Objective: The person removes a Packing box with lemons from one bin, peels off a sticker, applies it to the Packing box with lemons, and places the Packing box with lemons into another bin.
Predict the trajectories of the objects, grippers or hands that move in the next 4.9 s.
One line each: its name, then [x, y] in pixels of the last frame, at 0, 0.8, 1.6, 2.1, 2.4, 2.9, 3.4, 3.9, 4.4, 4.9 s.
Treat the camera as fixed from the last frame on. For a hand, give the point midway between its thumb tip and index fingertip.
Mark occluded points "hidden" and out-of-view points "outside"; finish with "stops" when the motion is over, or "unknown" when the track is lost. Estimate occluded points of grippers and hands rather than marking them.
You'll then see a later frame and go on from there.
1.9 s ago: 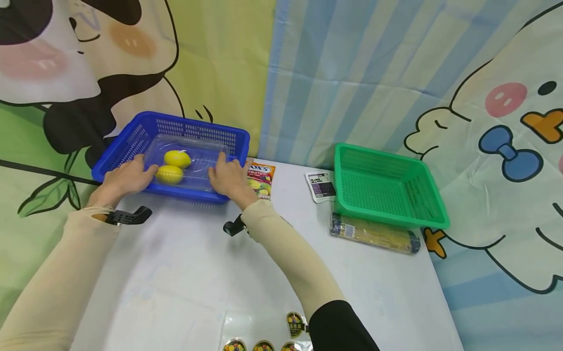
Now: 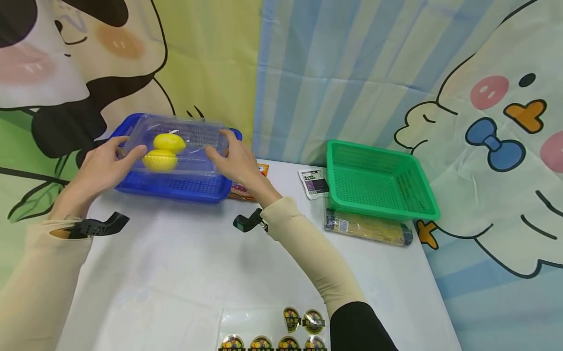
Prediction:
clear plastic box with lemons: [175, 146] [201, 155] [223, 170] [236, 181] [243, 187] [252, 194] [258, 199] [264, 205] [269, 211] [272, 215]
left hand: [129, 141] [147, 151] [171, 171] [185, 183] [192, 190] [199, 197] [207, 205] [213, 211] [219, 217] [224, 221]
right hand: [210, 137] [242, 150] [266, 169] [280, 181] [287, 188] [296, 196] [302, 202] [308, 208] [310, 214] [312, 218]

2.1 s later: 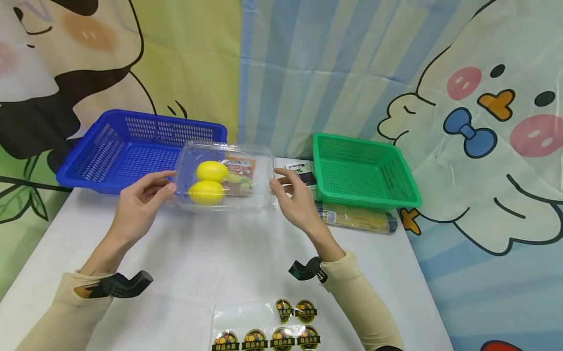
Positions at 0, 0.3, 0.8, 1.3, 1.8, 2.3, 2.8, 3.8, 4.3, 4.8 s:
clear plastic box with lemons: [224, 176] [232, 182] [241, 189] [247, 194] [254, 200] [258, 206] [262, 209] [264, 217] stops
left hand: [170, 180] [178, 188] [186, 195] [195, 203] [201, 209] [208, 214] [213, 218] [220, 226] stops
right hand: [269, 176] [276, 182] [286, 190] [292, 196] [297, 201] [300, 207] [302, 211] [301, 218] [301, 220] [299, 223]

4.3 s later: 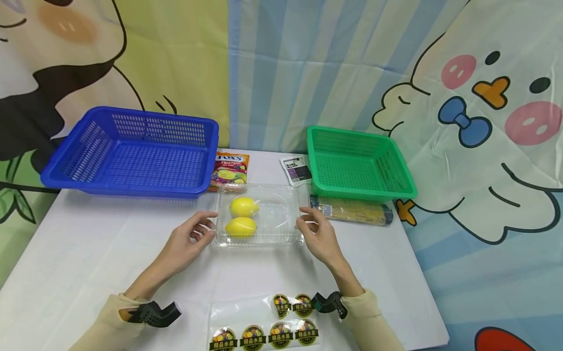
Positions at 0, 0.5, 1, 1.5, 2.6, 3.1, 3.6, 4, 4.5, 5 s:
clear sticker sheet: [263, 323] [263, 323] [263, 323] [263, 323] [263, 323] [264, 311] [260, 304] [258, 298] [251, 294] [248, 286]
round black and gold sticker: [281, 305] [281, 305] [281, 305] [281, 305] [281, 305] [280, 310] [276, 290] [275, 283] [264, 280] [267, 267]
left hand: [213, 226] [214, 229] [215, 230] [212, 231] [253, 320] [252, 321] [248, 302] [246, 298] [250, 280] [251, 265]
right hand: [296, 215] [295, 219] [294, 221] [295, 221] [286, 287] [282, 301] [281, 294] [277, 279] [268, 279] [266, 276]

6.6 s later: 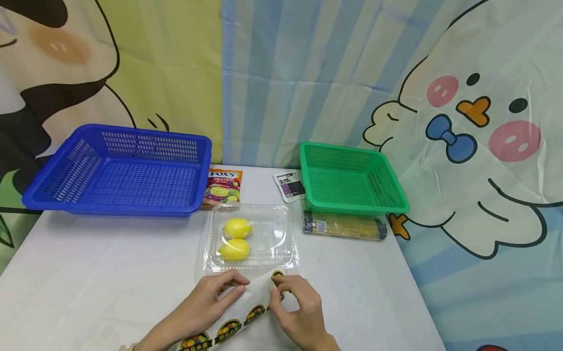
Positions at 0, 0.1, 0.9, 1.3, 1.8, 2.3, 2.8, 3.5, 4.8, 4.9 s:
clear sticker sheet: [238, 311] [238, 311] [245, 317] [241, 325] stops
round black and gold sticker: [274, 282] [271, 283] [276, 282] [266, 281] [259, 274] [258, 264] [257, 245] [256, 229] stops
left hand: [245, 289] [244, 289] [241, 297] [252, 294] [248, 274] [246, 266] [246, 246] [245, 229] stops
right hand: [271, 294] [275, 294] [270, 288] [267, 284] [262, 269] [263, 259] [260, 241] [262, 224] [260, 230] [260, 230]

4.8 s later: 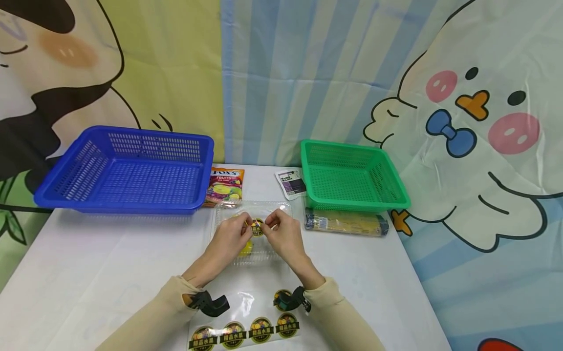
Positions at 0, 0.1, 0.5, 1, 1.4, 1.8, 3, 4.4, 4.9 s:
clear plastic box with lemons: [254, 231] [254, 231] [254, 231] [254, 231] [254, 231] [254, 231] [254, 231] [255, 229] [259, 217]
round black and gold sticker: [258, 227] [258, 227] [257, 227] [256, 228] [257, 228] [256, 227] [256, 226] [257, 222] [261, 209]
left hand: [247, 228] [247, 228] [247, 230] [244, 231] [245, 233] [246, 233] [209, 230] [213, 233] [216, 221]
right hand: [262, 226] [262, 226] [261, 226] [259, 228] [263, 232] [264, 232] [298, 219] [290, 222] [295, 208]

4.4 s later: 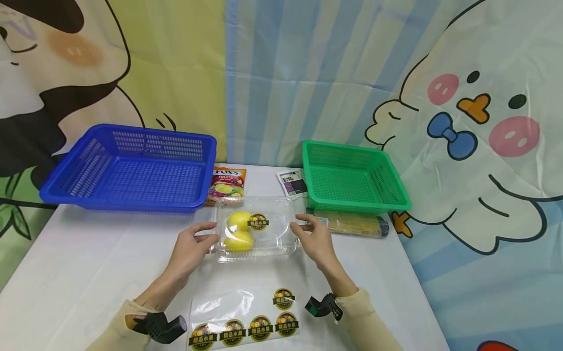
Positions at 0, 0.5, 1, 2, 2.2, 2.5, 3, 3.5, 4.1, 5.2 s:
clear plastic box with lemons: [256, 228] [260, 216] [269, 203] [287, 184] [294, 181] [303, 176] [315, 171] [326, 168] [339, 166] [354, 173]
round black and gold sticker: [258, 221] [262, 208] [272, 195] [290, 177] [297, 173] [306, 168] [318, 163] [329, 159] [341, 158] [356, 166]
left hand: [215, 231] [217, 219] [226, 205] [247, 184] [255, 180] [264, 173] [280, 167] [293, 162] [309, 159] [328, 167]
right hand: [291, 221] [295, 208] [305, 194] [323, 178] [330, 174] [338, 170] [350, 165] [358, 162] [370, 160] [383, 168]

